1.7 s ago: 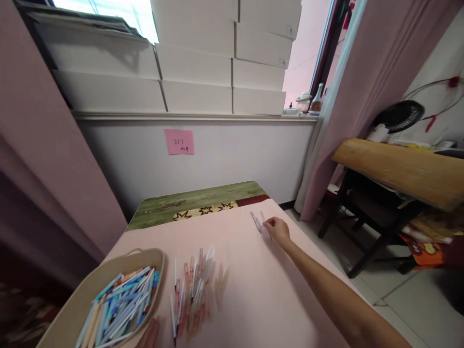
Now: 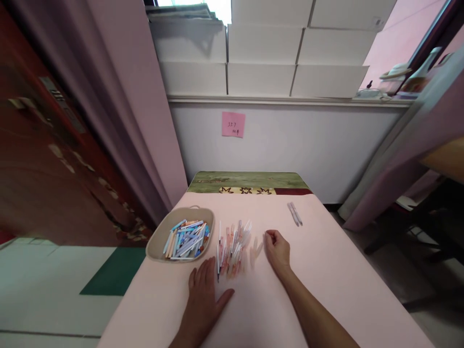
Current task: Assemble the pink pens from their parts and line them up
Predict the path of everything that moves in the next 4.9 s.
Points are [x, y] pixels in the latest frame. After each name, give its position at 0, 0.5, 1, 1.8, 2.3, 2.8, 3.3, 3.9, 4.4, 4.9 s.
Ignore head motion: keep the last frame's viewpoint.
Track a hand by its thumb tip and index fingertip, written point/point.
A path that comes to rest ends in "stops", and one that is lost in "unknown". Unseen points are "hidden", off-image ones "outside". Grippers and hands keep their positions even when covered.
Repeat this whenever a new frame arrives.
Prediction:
white pen refill: [218, 262] [218, 262] [218, 262] hidden hidden hidden hidden [218, 255] [222, 248] [222, 248]
left hand: [225, 287]/[216, 260] [223, 291]/[216, 260] [224, 288]/[218, 259] [245, 245]/[242, 233] [248, 270]/[238, 236] [250, 246]/[241, 232] [224, 237]/[224, 230] [246, 246]/[244, 230] [250, 249]/[252, 242] [237, 244]/[241, 240]
right hand: [269, 235]/[266, 235] [267, 234]/[266, 236] [269, 235]/[266, 237] [267, 233]/[265, 235] [258, 229]/[257, 231] [264, 223]/[261, 224] [262, 226]/[257, 225] [264, 232]/[261, 231] [264, 232]/[264, 232] [268, 229]/[266, 232]

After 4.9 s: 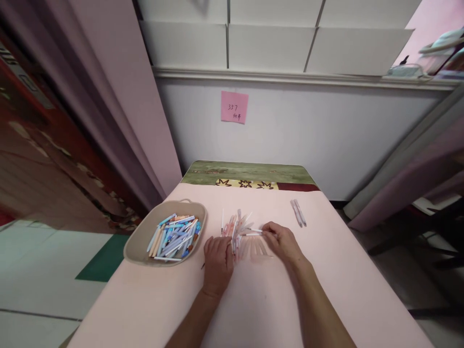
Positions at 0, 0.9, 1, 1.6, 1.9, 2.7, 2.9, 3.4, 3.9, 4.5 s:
white pen refill: [254, 230] [282, 214] [283, 215] [282, 217] [277, 222] [285, 220] [282, 220] [281, 214] [252, 226] [255, 269]
translucent pink pen barrel: hidden hidden hidden hidden hidden hidden hidden hidden [230, 249] [221, 273]
left hand: [229, 249]/[234, 243] [269, 334]/[258, 319] [259, 308]/[254, 311] [228, 260]/[229, 256] [223, 255]/[224, 252] [241, 237]/[244, 235] [232, 232]/[234, 235] [240, 229]/[238, 231] [237, 254]/[235, 252] [220, 275]/[223, 271]
right hand: [267, 233]/[264, 235] [282, 219]/[280, 217] [283, 219]/[280, 215] [284, 216]/[278, 214] [283, 216]/[277, 218] [289, 215]/[282, 216] [289, 214]/[280, 213] [277, 216]/[276, 211] [254, 230]/[252, 225] [269, 269]/[268, 264]

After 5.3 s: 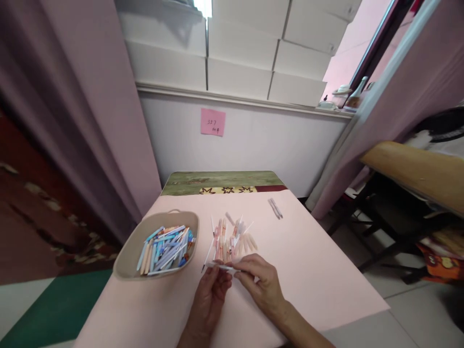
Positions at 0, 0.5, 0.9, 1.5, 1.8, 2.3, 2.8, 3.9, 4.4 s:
white pen refill: [231, 270] [237, 266] [254, 255] [246, 263] [233, 271] [233, 269] [236, 262] [251, 257] [254, 257]
translucent pink pen barrel: [218, 266] [220, 264] [219, 264] [217, 267] [220, 267] [219, 265] [220, 263] [227, 266] [230, 268]
left hand: [222, 268]/[221, 262] [223, 265]/[224, 261] [223, 267]/[223, 262] [227, 269]/[225, 263] [226, 269]/[225, 264] [223, 266]/[222, 264] [224, 265]/[223, 259] [236, 270]/[236, 270] [237, 271]/[239, 268]
right hand: [240, 274]/[234, 268] [248, 272]/[245, 269] [270, 251]/[267, 255] [262, 256]/[260, 261] [247, 276]/[245, 274] [257, 261]/[253, 250] [258, 270]/[250, 265] [255, 267]/[255, 274] [254, 267]/[257, 274]

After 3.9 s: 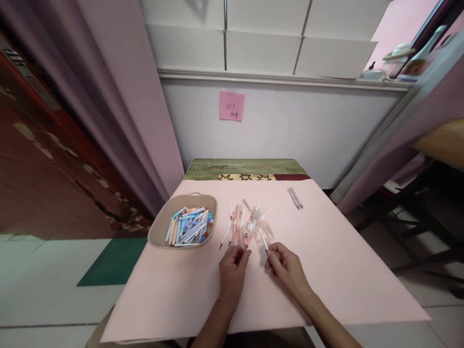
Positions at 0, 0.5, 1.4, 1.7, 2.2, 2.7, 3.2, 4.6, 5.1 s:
white pen refill: [264, 241] [267, 242] [264, 243] [254, 252] [255, 255] [260, 256] [261, 258] [270, 237] [268, 243]
translucent pink pen barrel: [240, 246] [243, 249] [230, 244] [231, 244] [231, 246] [242, 252] [237, 246] stops
left hand: [248, 251]/[248, 251] [250, 252]/[251, 249] [240, 249]/[236, 243] [235, 248]/[235, 243] [239, 249]/[239, 245] [246, 254]/[247, 248] [242, 252]/[242, 246] stops
right hand: [267, 251]/[267, 257] [267, 251]/[269, 258] [265, 254]/[266, 259] [264, 258]/[261, 261] [266, 262]/[261, 262] [273, 260]/[269, 261] [273, 261]/[267, 259] [271, 250]/[267, 250] [277, 248]/[275, 249]

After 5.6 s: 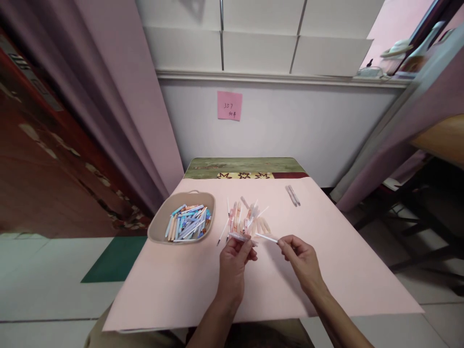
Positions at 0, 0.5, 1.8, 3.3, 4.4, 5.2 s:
white pen refill: [271, 239] [270, 246] [256, 250] [240, 243] [247, 246] hidden
translucent pink pen barrel: [241, 238] [237, 238] [236, 249] [221, 247] [230, 247] [239, 245]
translucent pink pen cap: hidden hidden hidden [269, 237] [264, 245] [261, 248]
left hand: [252, 242]/[250, 238] [248, 238]/[248, 237] [243, 248]/[242, 247] [230, 244]/[229, 243] [242, 244]/[239, 244] [251, 245]/[249, 245]
right hand: [280, 242]/[280, 250] [283, 250]/[284, 257] [276, 245]/[271, 242] [270, 238]/[270, 236] [264, 247]/[264, 245] [265, 246]/[268, 260]

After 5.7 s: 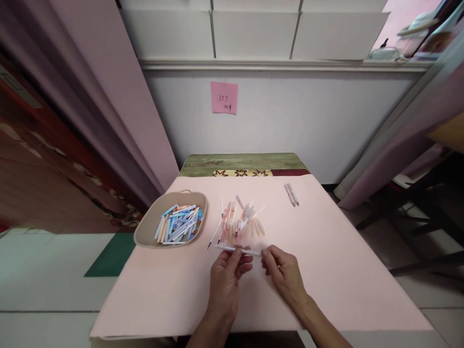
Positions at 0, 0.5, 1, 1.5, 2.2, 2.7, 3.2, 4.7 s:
translucent pink pen barrel: [232, 249] [244, 245] [263, 233] [248, 229] [243, 198] [289, 189] stops
translucent pink pen cap: [257, 254] [266, 255] [281, 251] [261, 253] [250, 227] [296, 201] [292, 200] [291, 198]
white pen refill: [257, 213] [257, 213] [257, 213] [257, 213] [257, 213] [257, 213] [257, 213] [257, 226]
left hand: [242, 249]/[241, 249] [255, 247]/[252, 245] [272, 237]/[267, 238] [253, 239]/[252, 240] [249, 214]/[251, 217] unknown
right hand: [264, 253]/[263, 266] [271, 255]/[270, 254] [278, 257]/[283, 252] [262, 251]/[253, 266] [252, 231]/[251, 237] [295, 198]/[296, 202] [299, 195]/[299, 198] [265, 223]/[261, 222]

